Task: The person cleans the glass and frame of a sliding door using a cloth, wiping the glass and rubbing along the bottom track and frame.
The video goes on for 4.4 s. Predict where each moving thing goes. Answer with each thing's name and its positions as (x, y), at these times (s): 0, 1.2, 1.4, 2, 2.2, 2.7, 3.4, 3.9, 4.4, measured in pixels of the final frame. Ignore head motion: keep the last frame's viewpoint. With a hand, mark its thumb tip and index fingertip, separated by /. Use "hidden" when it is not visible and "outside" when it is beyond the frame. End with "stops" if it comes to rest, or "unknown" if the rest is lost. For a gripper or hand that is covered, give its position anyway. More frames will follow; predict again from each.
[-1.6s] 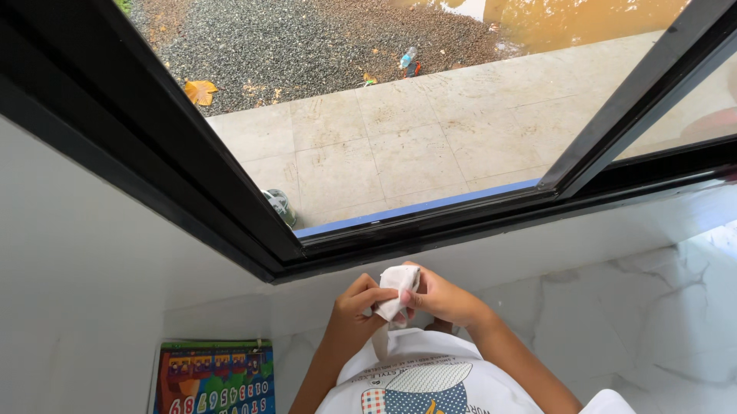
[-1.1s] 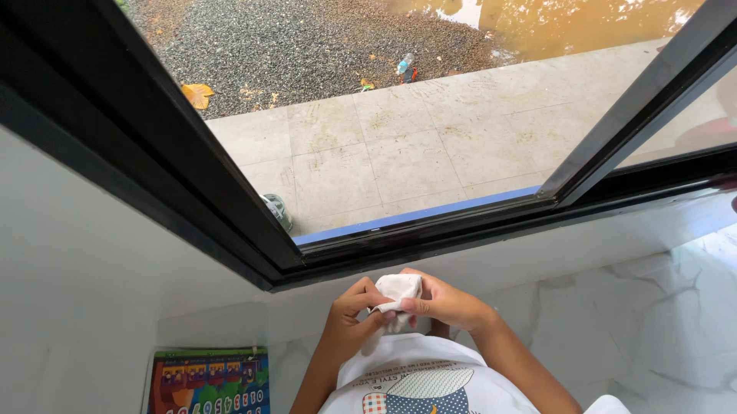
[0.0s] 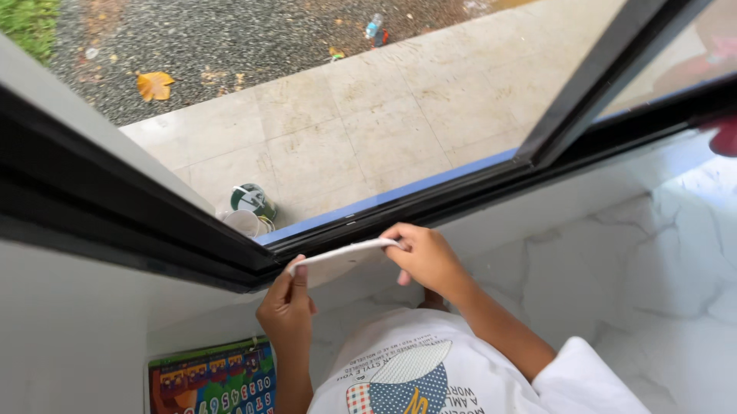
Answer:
white cleaning cloth: (343, 258) (394, 224) (436, 209) (518, 185) (525, 182) (500, 191) (377, 236) (303, 263) (287, 276)
left hand: (304, 278)/(303, 264) (370, 243)/(382, 238) (414, 231)/(428, 222) (507, 201)/(512, 194) (512, 199)/(517, 193) (488, 208)/(492, 203) (360, 251)/(365, 247) (282, 271)/(288, 272) (258, 291)/(247, 285)
right hand: (392, 256)/(383, 257) (406, 239)/(406, 221) (444, 228)/(450, 207) (517, 203)/(538, 182) (523, 196)/(546, 178) (511, 201)/(523, 192) (412, 245)/(399, 235) (334, 260)/(318, 263) (323, 275)/(318, 265)

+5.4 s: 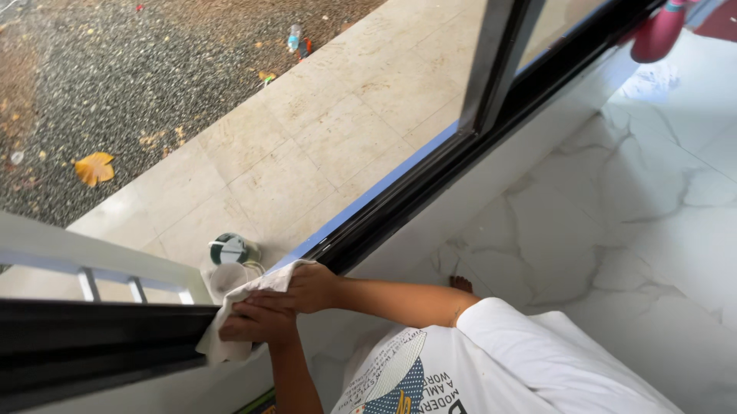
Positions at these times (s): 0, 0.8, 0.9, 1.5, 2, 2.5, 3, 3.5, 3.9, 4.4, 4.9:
white cleaning cloth: (244, 301) (320, 216) (337, 201) (451, 125) (434, 98) (447, 51) (352, 60) (128, 221) (120, 232) outside outside
left hand: (242, 299)/(222, 300) (344, 230)/(333, 209) (364, 218)/(355, 195) (477, 123)/(480, 94) (488, 95)/(480, 92) (490, 52)/(484, 34) (394, 86)/(378, 46) (192, 222)/(148, 199) (177, 228)/(125, 207) outside outside
right hand: (278, 310)/(242, 307) (357, 225)/(339, 201) (371, 211)/(355, 185) (462, 144)/(470, 111) (453, 127)/(468, 87) (470, 90)/(491, 43) (373, 121)/(398, 60) (211, 241)/(181, 211) (201, 239)/(169, 213) outside outside

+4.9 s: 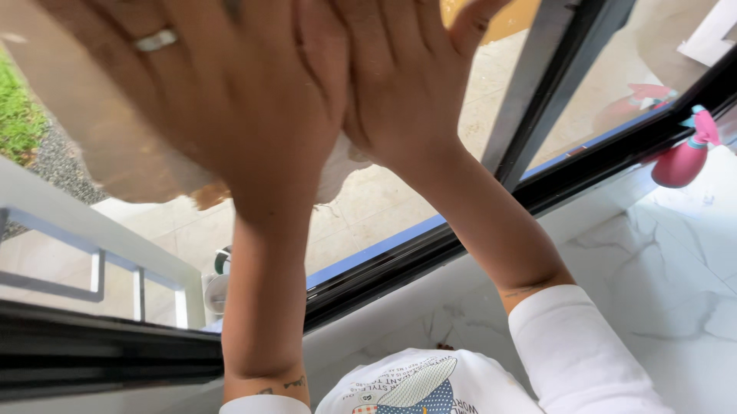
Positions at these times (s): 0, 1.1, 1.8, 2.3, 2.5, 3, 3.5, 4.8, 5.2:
white cleaning cloth: (184, 103) (420, 158) (146, 275) (252, 328) (267, 331) (295, 321) (405, 270) (398, 281) (321, 318)
left hand: outside (445, 181)/(455, 147) (201, 288)/(157, 260) (270, 327)/(257, 320) (288, 340)/(275, 326) (320, 337)/(308, 318) (419, 283)/(420, 284) (402, 289)/(403, 292) (307, 336)/(316, 327)
right hand: (336, 36)/outside (427, 196)/(455, 160) (234, 294)/(201, 266) (281, 340)/(258, 331) (295, 348)/(278, 338) (334, 325)/(324, 331) (432, 274)/(429, 279) (423, 287)/(427, 283) (344, 318)/(347, 316)

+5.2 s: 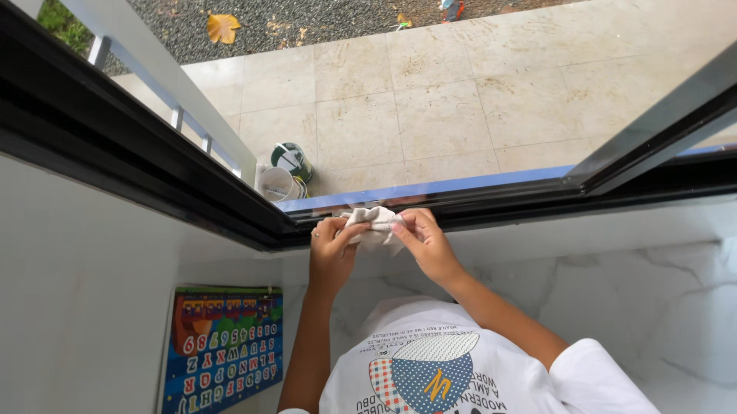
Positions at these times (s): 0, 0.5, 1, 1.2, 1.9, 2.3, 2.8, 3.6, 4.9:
white cleaning cloth: (374, 225) (368, 279) (387, 290) (376, 302) (358, 323) (339, 292) (365, 281) (380, 252) (398, 213)
left hand: (356, 238)/(369, 232) (367, 293)/(367, 262) (383, 324)/(381, 281) (377, 311)/(379, 287) (327, 303)/(349, 295) (288, 287)/(301, 281) (288, 291)/(294, 284) (315, 251)/(319, 250) (403, 236)/(375, 213)
right hand: (397, 233)/(400, 233) (365, 283)/(364, 279) (374, 304)/(379, 303) (376, 307)/(382, 306) (373, 360)/(375, 350) (385, 316)/(391, 317) (436, 282)/(436, 282) (448, 234)/(449, 230) (399, 235)/(395, 215)

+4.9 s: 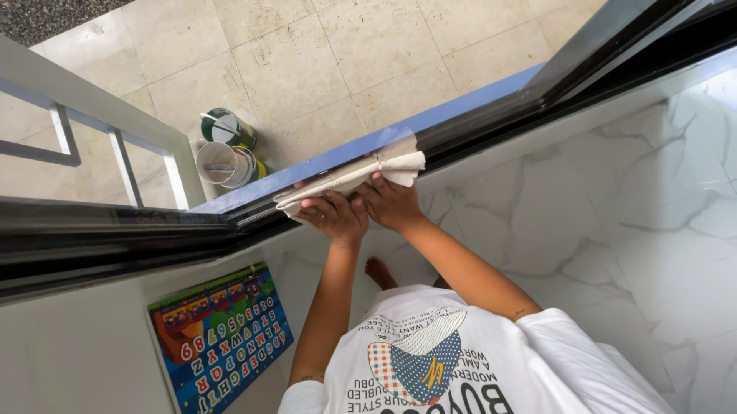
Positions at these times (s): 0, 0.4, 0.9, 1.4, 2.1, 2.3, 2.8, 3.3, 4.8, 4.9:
white cleaning cloth: (351, 178) (437, 144) (479, 127) (416, 156) (302, 172) (333, 147) (393, 88) (464, 62) outside outside
left hand: (363, 202)/(325, 188) (444, 176)/(414, 150) (488, 164)/(476, 134) (414, 189)/(404, 165) (316, 200)/(263, 191) (346, 179)/(299, 163) (406, 124)/(357, 93) (468, 109)/(452, 72) (99, 34)/outside outside
right hand: (360, 200)/(349, 181) (429, 171)/(423, 144) (468, 159)/(482, 123) (397, 181)/(415, 149) (320, 198)/(303, 173) (340, 176)/(329, 150) (389, 126)/(384, 94) (447, 105)/(464, 64) (102, 55)/outside outside

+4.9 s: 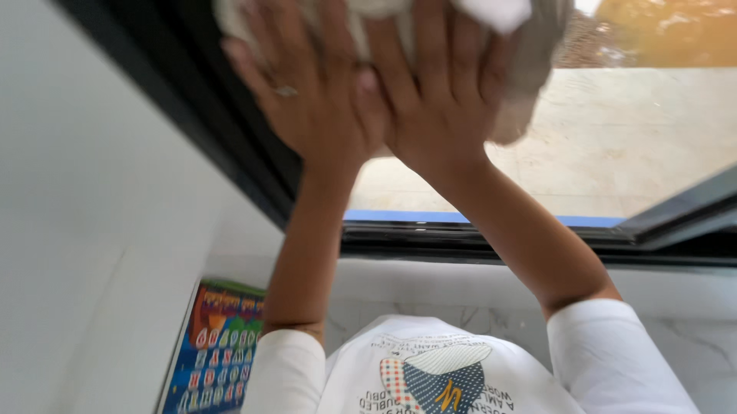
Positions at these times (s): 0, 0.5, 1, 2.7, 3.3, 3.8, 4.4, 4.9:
white cleaning cloth: (397, 34) outside outside hidden (340, 235) (336, 259) (339, 283) (378, 310)
left hand: (367, 77)/(327, 4) (445, 59)/outside outside unknown
right hand: (365, 87)/(373, 29) (463, 62)/outside outside unknown

